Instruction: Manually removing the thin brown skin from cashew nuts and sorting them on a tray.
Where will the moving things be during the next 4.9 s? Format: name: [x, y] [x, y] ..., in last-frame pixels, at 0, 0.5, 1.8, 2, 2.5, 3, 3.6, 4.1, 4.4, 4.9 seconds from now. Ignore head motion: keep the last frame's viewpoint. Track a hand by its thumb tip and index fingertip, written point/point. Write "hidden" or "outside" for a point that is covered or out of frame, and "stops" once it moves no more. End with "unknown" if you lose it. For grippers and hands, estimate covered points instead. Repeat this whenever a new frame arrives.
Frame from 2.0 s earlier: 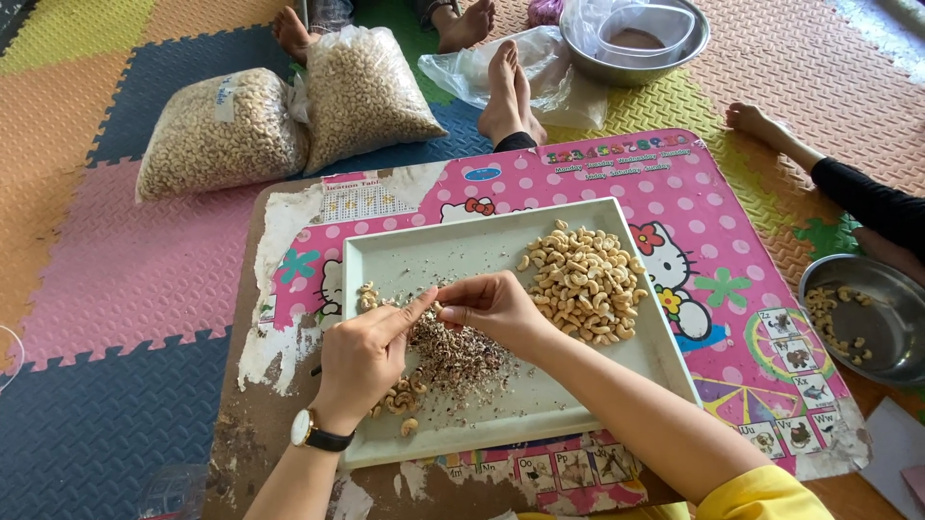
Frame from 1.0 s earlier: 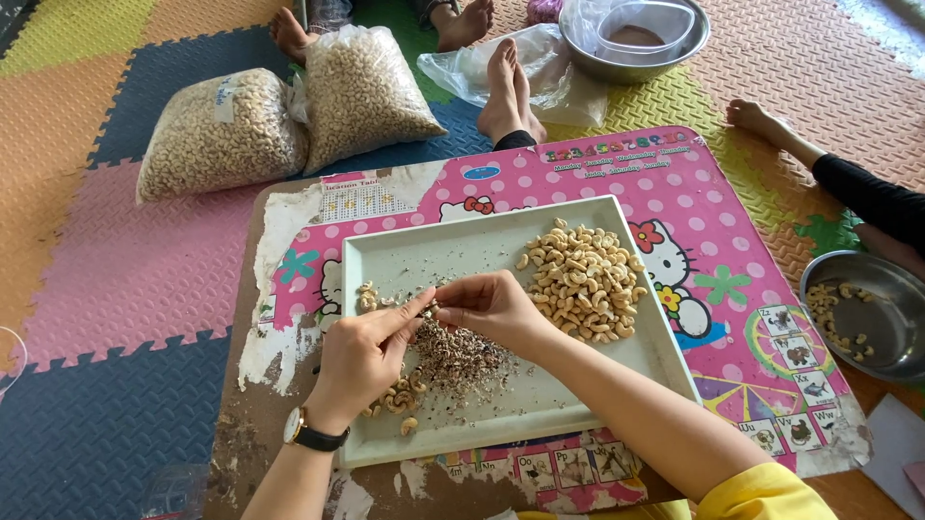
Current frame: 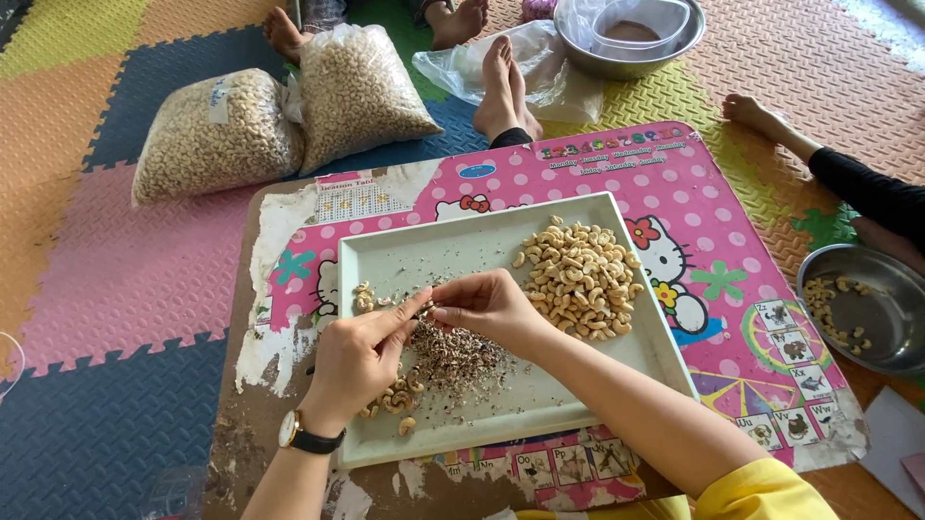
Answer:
left hand: [412, 315]/[434, 292] [410, 313]/[431, 294] [400, 325]/[431, 286] [396, 325]/[431, 287] [409, 318]/[415, 297] [404, 308]/[417, 288] [415, 322]/[439, 289] [417, 329]/[434, 293] [416, 332]/[435, 295] [408, 322]/[419, 287]

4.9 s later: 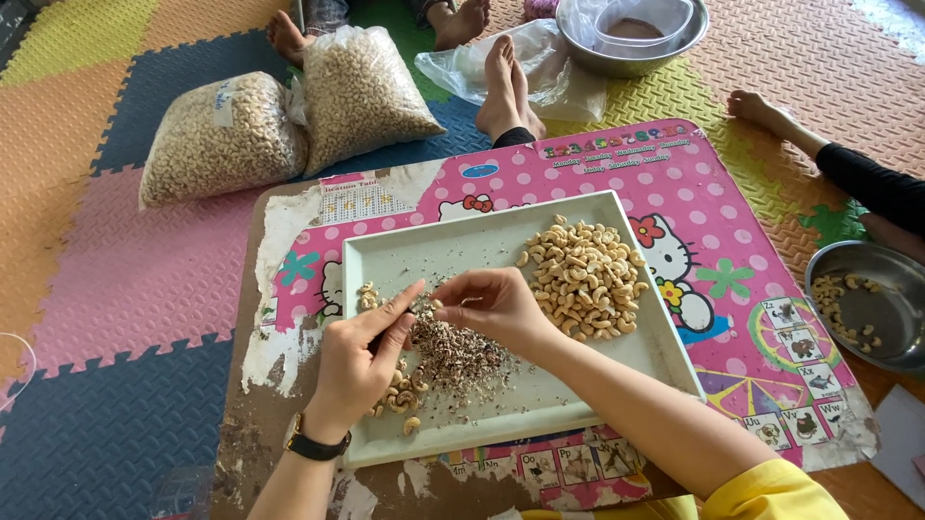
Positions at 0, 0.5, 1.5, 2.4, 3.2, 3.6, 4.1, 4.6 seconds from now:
small black-handled peeling knife: [376, 342] [329, 329] [319, 342] [386, 345] [388, 341] [384, 336] [386, 335] [389, 327]
cashew nut: [435, 305] [572, 266] hidden hidden hidden hidden hidden hidden
left hand: [412, 322]/[422, 287] [363, 299]/[377, 268] [356, 318]/[355, 277] [420, 330]/[434, 289] [423, 321]/[443, 286] [419, 317]/[438, 285] stops
right hand: [441, 319]/[436, 300] [579, 284]/[574, 265] [387, 328]/[384, 331] [449, 297]/[440, 284] [445, 304]/[442, 285] [447, 307]/[446, 286] stops

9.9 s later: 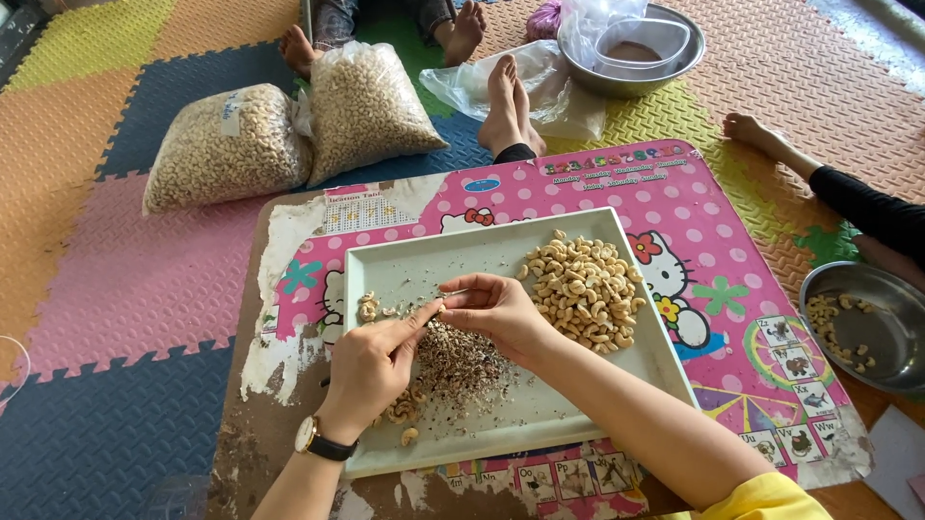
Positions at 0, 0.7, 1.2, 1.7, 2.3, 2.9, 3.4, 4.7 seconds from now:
small black-handled peeling knife: [393, 348] [393, 347] [387, 344] [391, 343] [387, 333] [331, 330] [352, 338] [377, 338]
cashew nut: [439, 311] [441, 309] [443, 310] [444, 309] [439, 314] [538, 259] hidden hidden
left hand: [414, 331]/[441, 299] [428, 326]/[444, 299] [418, 327]/[442, 301] [414, 318]/[431, 293] [422, 319]/[406, 337] [359, 327]/[356, 306] [377, 342]/[379, 314] [401, 310]/[426, 291]
right hand: [451, 317]/[444, 289] [446, 318]/[455, 256] [445, 320]/[454, 262] [450, 320]/[450, 270] [446, 323]/[434, 302] [543, 258]/[539, 249] [561, 277]/[558, 269] [451, 296]/[441, 283]

